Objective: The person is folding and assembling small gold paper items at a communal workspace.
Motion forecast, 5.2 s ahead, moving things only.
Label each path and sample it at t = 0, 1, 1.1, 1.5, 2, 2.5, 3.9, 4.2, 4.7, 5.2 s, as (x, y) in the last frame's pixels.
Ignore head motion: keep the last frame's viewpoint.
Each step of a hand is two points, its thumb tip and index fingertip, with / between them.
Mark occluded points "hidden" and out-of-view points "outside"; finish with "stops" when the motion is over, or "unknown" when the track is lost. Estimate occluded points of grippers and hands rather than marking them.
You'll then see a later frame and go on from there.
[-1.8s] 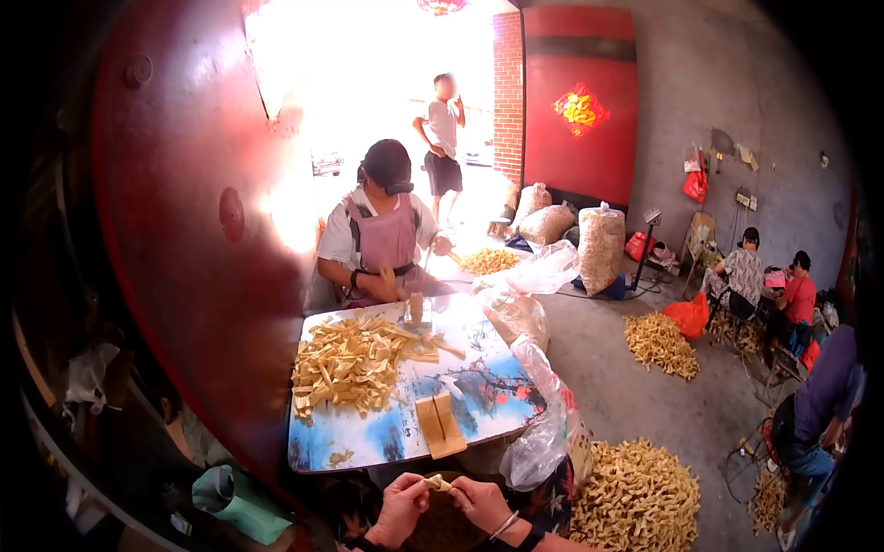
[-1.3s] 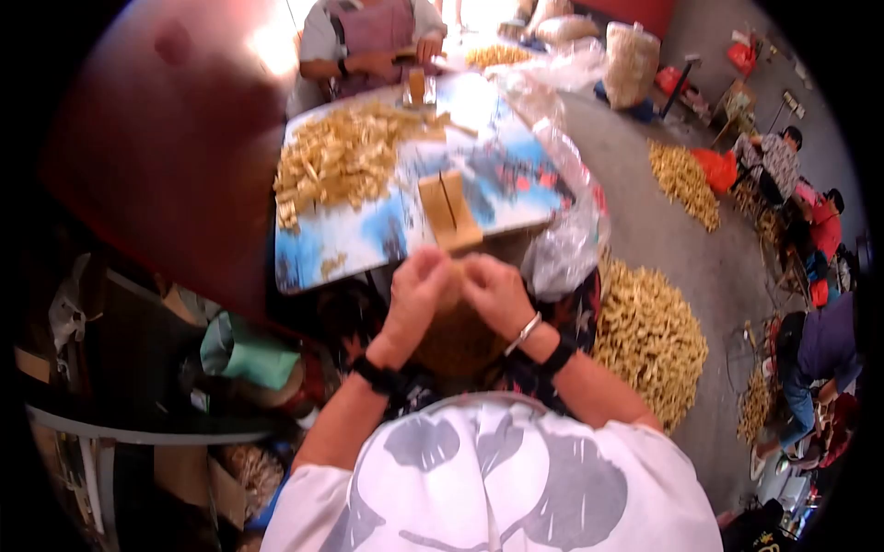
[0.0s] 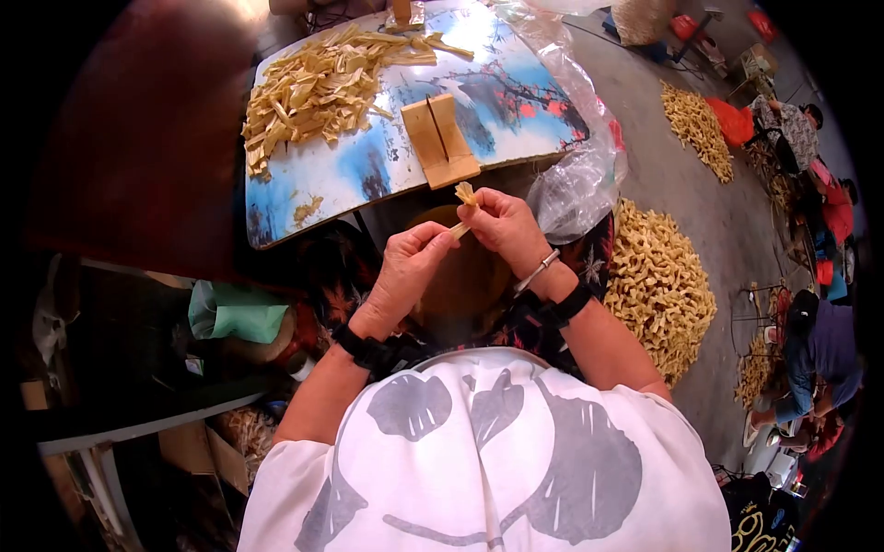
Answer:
short golden strip: (461, 225) (386, 148) (367, 147) (325, 100) hidden hidden hidden hidden hidden hidden
small golden knotted piece: hidden (465, 186) (459, 216) hidden hidden hidden hidden hidden hidden hidden
long golden strip: hidden hidden hidden hidden hidden (579, 326) (464, 170) (432, 238) (504, 236) (523, 242)
left hand: (450, 232)/(457, 241) (388, 147)/(400, 143) (367, 135)/(379, 128) (280, 73)/(322, 81) (287, 90)/(302, 87) (388, 107)/(402, 103) (172, 0)/outside (327, 86)/(361, 101) (500, 250)/(506, 243) (405, 221)/(410, 219)
right hand: (459, 206)/(463, 215) (477, 186)/(478, 184) (474, 219)/(473, 211) (595, 238)/(590, 226) (625, 333)/(620, 332) (587, 324)/(585, 326) (595, 285)/(603, 272) (612, 302)/(611, 296) (520, 245)/(528, 233) (655, 277)/(648, 287)

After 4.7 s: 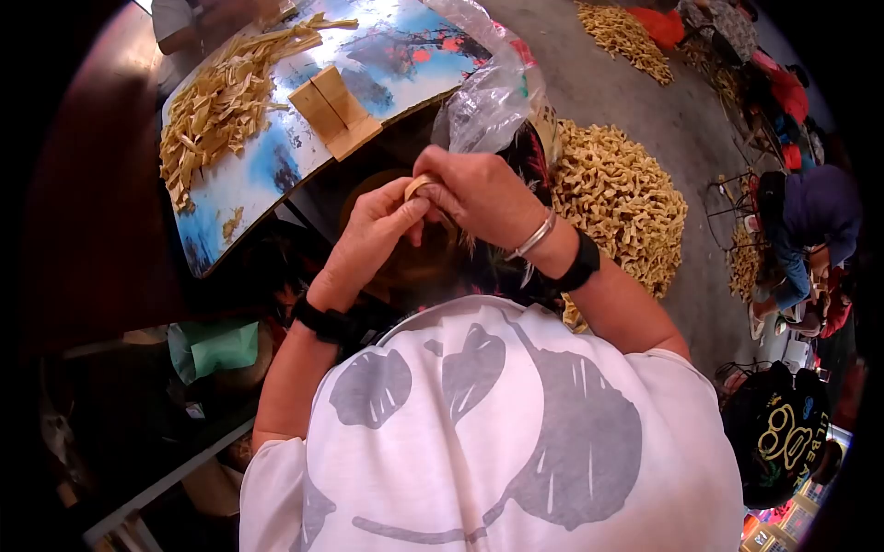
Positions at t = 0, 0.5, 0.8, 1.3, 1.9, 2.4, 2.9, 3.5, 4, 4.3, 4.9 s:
long golden strip: (417, 185) (452, 188) (424, 216) (405, 232) (376, 220) (373, 205) (349, 205) (372, 208) (365, 209) (331, 122) (310, 153)
left hand: (419, 200)/(425, 192) (333, 202)/(338, 199) (389, 201)/(413, 225) (390, 234)/(394, 219) (370, 227)/(373, 208) (366, 215)/(367, 218) (337, 206)/(341, 197) (371, 221)/(380, 232) (360, 222)/(366, 227) (318, 136)/(315, 137) (304, 123)/(313, 127)
right hand: (433, 188)/(440, 174) (603, 187)/(599, 200) (451, 227)/(459, 229) (408, 224)/(415, 212) (379, 219)/(380, 217) (375, 203)/(374, 211) (372, 215)/(379, 209) (362, 191)/(372, 193) (364, 193)/(372, 198) (342, 101)/(349, 109) (355, 104)/(365, 101)

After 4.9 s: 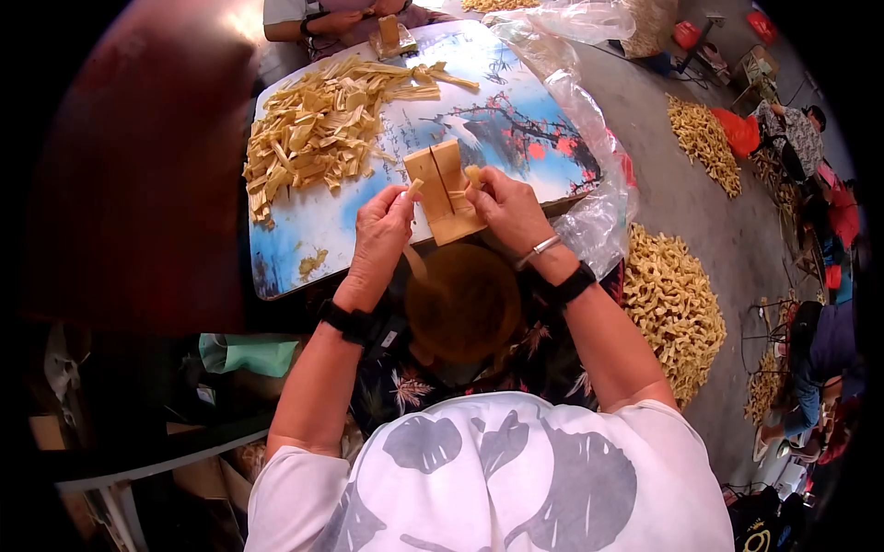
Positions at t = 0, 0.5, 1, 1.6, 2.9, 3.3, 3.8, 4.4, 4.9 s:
long golden strip: (413, 228) (445, 284) (465, 282) (469, 318) (440, 302) (463, 310) (454, 317) (441, 172) (424, 233)
left hand: (414, 195)/(421, 200) (447, 254)/(453, 256) (442, 294)/(452, 303) (450, 323)/(460, 302) (433, 307)/(436, 293) (461, 322)/(461, 316) (436, 323)/(441, 328) (422, 176)/(420, 178) (427, 231)/(434, 224)
right hand: (469, 191)/(478, 189) (464, 280)/(463, 278) (455, 289)/(453, 280) (472, 298)/(466, 306) (461, 322)/(467, 318) (461, 294)/(464, 287) (468, 297)/(472, 296) (463, 160)/(470, 162) (469, 257)/(479, 247)

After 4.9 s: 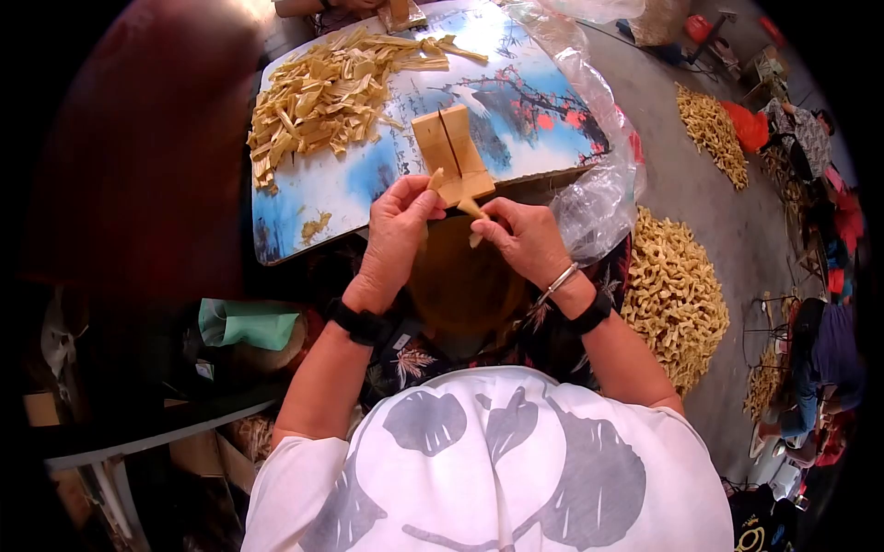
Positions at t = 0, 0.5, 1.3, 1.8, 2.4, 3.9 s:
long golden strip: (431, 193) (464, 266) (466, 295) (467, 291) (465, 265) (468, 257)
left hand: (434, 191)/(441, 185) (445, 264)/(459, 278) (450, 284)/(449, 283) (453, 288)/(458, 279) (451, 279)/(449, 271) (452, 278)/(453, 273)
right hand: (476, 219)/(486, 210) (452, 276)/(459, 276) (476, 284)/(475, 284) (467, 269)/(469, 275) (470, 259)/(460, 264) (456, 270)/(462, 264)

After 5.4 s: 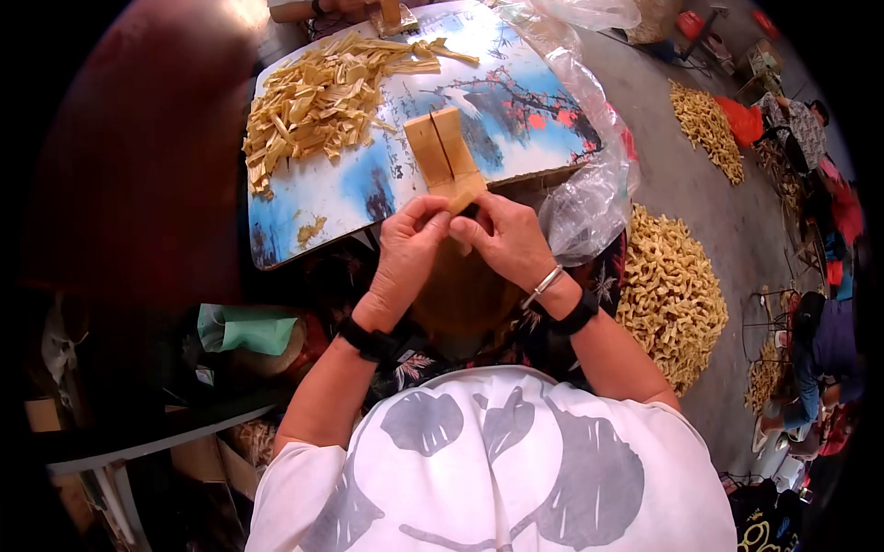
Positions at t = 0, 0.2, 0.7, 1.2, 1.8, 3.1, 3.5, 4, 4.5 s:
long golden strip: (457, 210) (459, 248) (463, 286) (452, 280) (441, 267) (458, 260) (444, 153) (403, 196) (457, 259)
left hand: (445, 212)/(451, 204) (438, 251)/(443, 254) (443, 286)/(455, 266) (444, 280)/(452, 257) (412, 261)/(413, 259) (445, 269)/(449, 280) (423, 165)/(424, 170) (403, 165)/(414, 166) (442, 257)/(451, 268)
right hand: (461, 220)/(466, 210) (455, 242)/(456, 235) (463, 263)/(462, 273) (460, 269)/(447, 274) (479, 282)/(474, 269) (463, 248)/(467, 249) (464, 134)/(468, 142) (475, 172)/(481, 165) (459, 245)/(460, 241)

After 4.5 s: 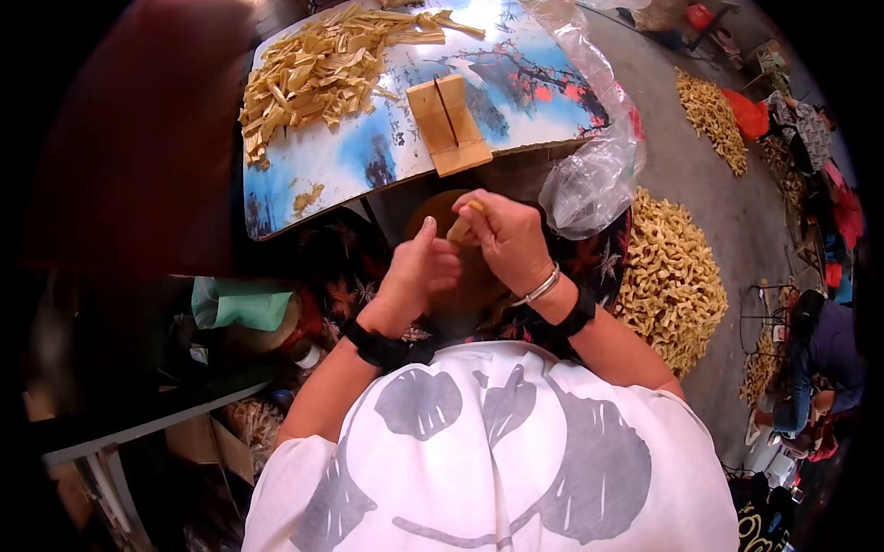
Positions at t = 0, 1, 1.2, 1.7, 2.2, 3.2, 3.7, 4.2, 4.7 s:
long golden strip: (460, 226) (456, 247) (456, 242) (460, 241) (452, 223) (462, 238) (449, 110) (408, 122) (467, 236)
left hand: (444, 226)/(452, 237) (442, 250)/(453, 230) (446, 248)/(454, 227) (446, 239)/(445, 243) (423, 230)/(426, 223) (454, 246)/(454, 254) (426, 118)/(422, 125) (406, 123)/(415, 131) (445, 233)/(450, 249)
right hand: (463, 211)/(464, 208) (457, 253)/(461, 242) (461, 250)/(467, 240) (470, 250)/(462, 248) (485, 242)/(484, 232) (462, 233)/(466, 233) (474, 102)/(478, 106) (484, 136)/(492, 132) (472, 202)/(469, 204)

